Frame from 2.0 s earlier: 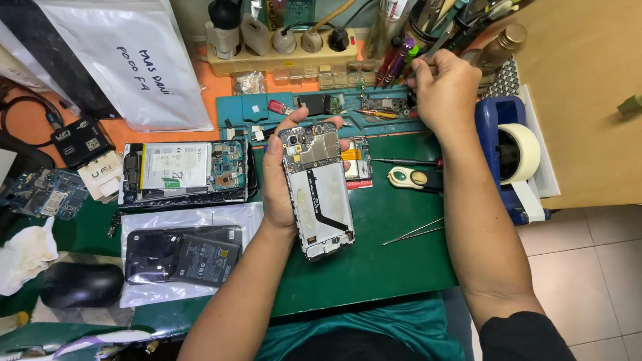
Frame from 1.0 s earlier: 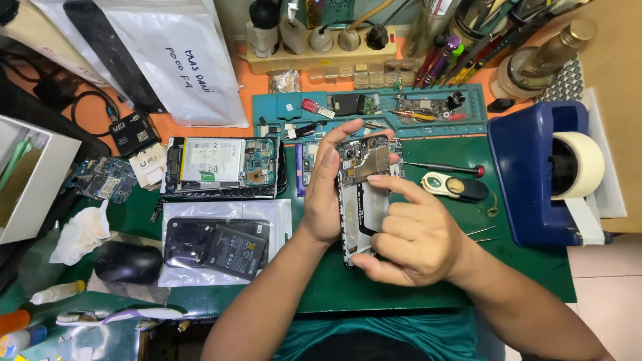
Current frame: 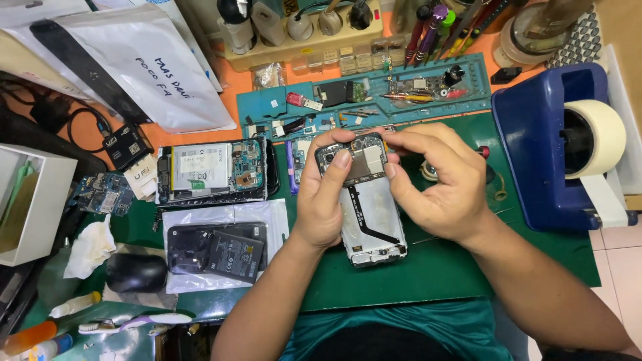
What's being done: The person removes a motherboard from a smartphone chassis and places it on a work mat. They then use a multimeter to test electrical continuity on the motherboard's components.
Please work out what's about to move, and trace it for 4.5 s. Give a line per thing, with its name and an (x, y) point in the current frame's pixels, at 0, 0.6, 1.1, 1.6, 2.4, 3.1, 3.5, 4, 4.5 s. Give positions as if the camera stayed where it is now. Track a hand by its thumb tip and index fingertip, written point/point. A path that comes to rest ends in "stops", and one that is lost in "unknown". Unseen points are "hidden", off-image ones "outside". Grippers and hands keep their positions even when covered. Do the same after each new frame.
smartphone chassis: (365, 201) (368, 206) (365, 210) (360, 253) (397, 225) (371, 233) (357, 255) (323, 245) (194, 274)
phone motherboard: (356, 160) (363, 174) (390, 166) (393, 196) (364, 179) (330, 172) (357, 230) outside outside
flat clear plastic pouch: (226, 247) (226, 247) (226, 247) (226, 247) (226, 247) (226, 247) (226, 247) (226, 247) (217, 258)
left hand: (346, 156)/(350, 140) (353, 181)/(369, 150) (321, 154)/(366, 137) (401, 216)/(409, 193) (399, 248)/(394, 205) (345, 203)/(313, 126) (392, 272)/(354, 182) outside outside
right hand: (390, 160)/(389, 137) (389, 179)/(398, 151) (422, 184)/(436, 178) (418, 204)/(424, 217) (399, 180)/(403, 153) (391, 174)/(388, 151) (373, 263)/(359, 224) (347, 274)/(331, 219) (211, 294)/(218, 249)

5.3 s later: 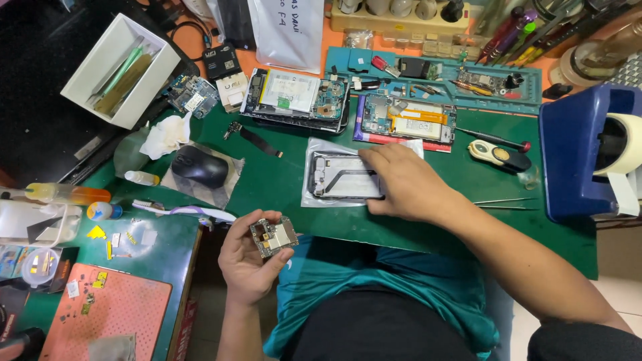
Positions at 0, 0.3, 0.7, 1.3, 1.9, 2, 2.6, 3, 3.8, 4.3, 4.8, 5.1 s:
smartphone chassis: (351, 178) (369, 172) (369, 178) (374, 183) (401, 121) (408, 124) stops
phone motherboard: (274, 237) (304, 216) (319, 202) (304, 211) (331, 203) (340, 187) (353, 161) (350, 157) (263, 221) (272, 226) (310, 184) (307, 182)
flat clear plastic pouch: (359, 173) (375, 172) (374, 175) (382, 181) (407, 119) (412, 121) (410, 127) stops
black flex cable with small board: (253, 139) (253, 139) (253, 139) (253, 139) (253, 139) (253, 139) (253, 139) (253, 139) (308, 166) (344, 182) (362, 181) (381, 185)
cream and black magnifier loupe: (499, 155) (499, 155) (499, 155) (499, 155) (497, 143) (497, 140) (495, 127) (506, 143) stops
metal tweezers: (504, 204) (504, 204) (504, 204) (504, 204) (504, 204) (504, 204) (504, 204) (485, 189) (508, 181) stops
left hand: (289, 251)/(260, 215) (323, 233)/(293, 190) (334, 219)/(307, 175) (320, 227)/(290, 186) (344, 221)/(319, 177) (352, 206)/(330, 161) (362, 177)/(345, 139) (357, 172)/(344, 137) (271, 232)/(250, 211) (279, 240)/(258, 218) (320, 196)/(302, 167) (317, 193)/(297, 166)
right hand: (370, 207)/(361, 154) (388, 201)/(380, 150) (384, 209)/(378, 153) (401, 213)/(381, 155) (420, 156)/(414, 94) (430, 157)/(431, 89) (501, 146)/(524, 118) (502, 199)/(504, 194) (229, 157)/(210, 145) (355, 188)/(341, 176) (369, 189)/(361, 175) (382, 189)/(380, 178)

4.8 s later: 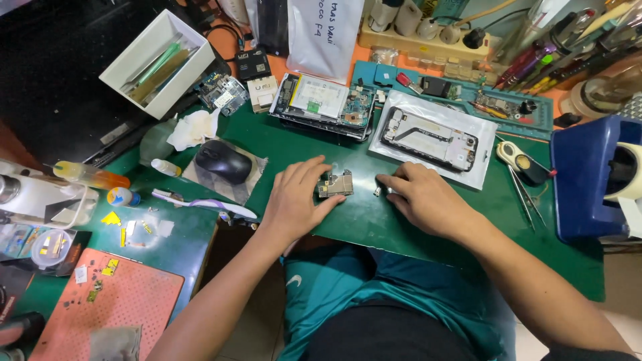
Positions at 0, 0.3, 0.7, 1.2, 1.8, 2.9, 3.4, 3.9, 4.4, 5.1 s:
phone motherboard: (335, 185) (331, 182) (331, 193) (340, 221) (338, 231) stops
black flex cable with small board: (381, 188) (400, 192) (416, 134) (430, 136) stops
black computer mouse: (224, 160) (224, 160) (224, 160) (221, 164) (236, 164) (246, 160) stops
left hand: (343, 197)/(328, 167) (341, 194)/(322, 166) (339, 203)/(325, 177) (339, 234)/(332, 204) (340, 241)/(343, 216) (335, 243)/(326, 227) stops
right hand: (390, 195)/(382, 181) (404, 195)/(403, 184) (404, 132)/(410, 121) (218, 187)/(194, 147) (234, 185)/(207, 157) (240, 171)/(219, 157) (243, 172)/(222, 144) stops

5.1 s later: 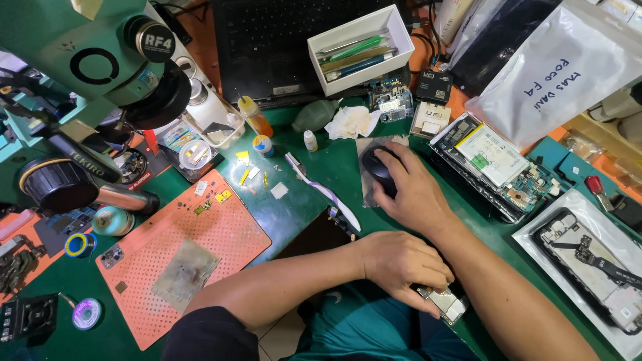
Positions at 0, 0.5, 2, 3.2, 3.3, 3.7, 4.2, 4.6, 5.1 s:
right hand: (376, 184)/(379, 151) (377, 183)/(372, 160) (379, 183)/(369, 163) (378, 184)/(370, 161) (378, 184)/(371, 162) (373, 189)/(377, 157) stops

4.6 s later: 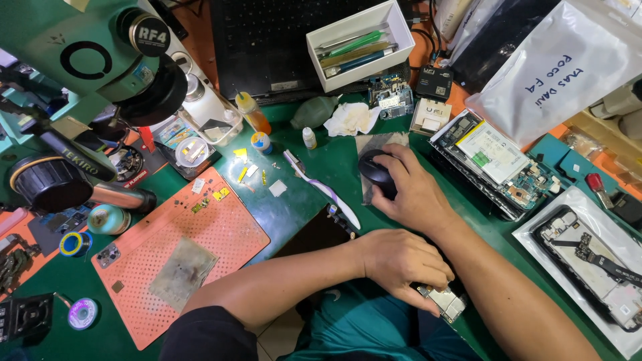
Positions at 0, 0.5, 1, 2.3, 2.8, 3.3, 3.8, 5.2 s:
phone motherboard: (444, 301) (444, 301) (445, 301) (452, 295) (481, 278) (491, 283) (480, 290) (489, 287)
left hand: (437, 314)/(436, 288) (437, 314)/(436, 288) (438, 315)/(436, 288) (441, 307)/(442, 289) (476, 292)/(471, 258) (464, 283)/(469, 258) (471, 254)/(478, 273) (479, 285)/(485, 260)
right hand: (374, 189)/(378, 159) (374, 189)/(376, 159) (375, 188)/(372, 159) (548, 276)/(543, 221) (485, 297)/(500, 281) (517, 290)/(511, 283) (505, 288)/(496, 279) (504, 301)/(501, 289)

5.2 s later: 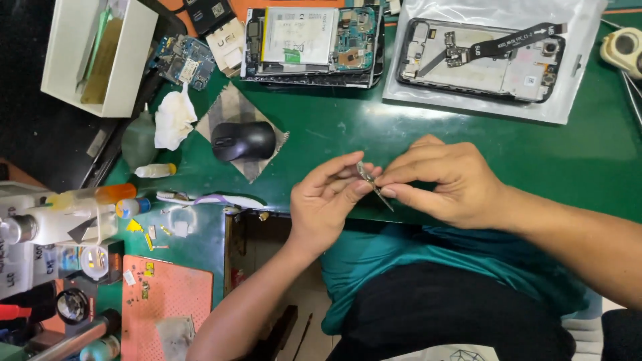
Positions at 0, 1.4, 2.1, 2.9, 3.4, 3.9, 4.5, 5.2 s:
phone motherboard: (373, 186) (390, 176) (388, 180) (385, 177) (385, 178) (386, 180) (388, 182) (382, 177)
yellow and white SIM card: hidden (409, 171) (502, 53) (498, 59) stops
left hand: (368, 188)/(361, 157) (383, 207)/(366, 180) (377, 214)/(356, 188) (376, 214)/(351, 193) (380, 217)/(353, 198) (384, 222)/(354, 205) (378, 216)/(358, 211) (380, 209)/(365, 181)
right hand: (387, 193)/(378, 184) (411, 196)/(412, 184) (523, 55)/(529, 57) (413, 192)/(408, 153) (413, 185)/(410, 160) (417, 186)/(411, 160) (418, 185)/(412, 160) (407, 189)/(403, 170)

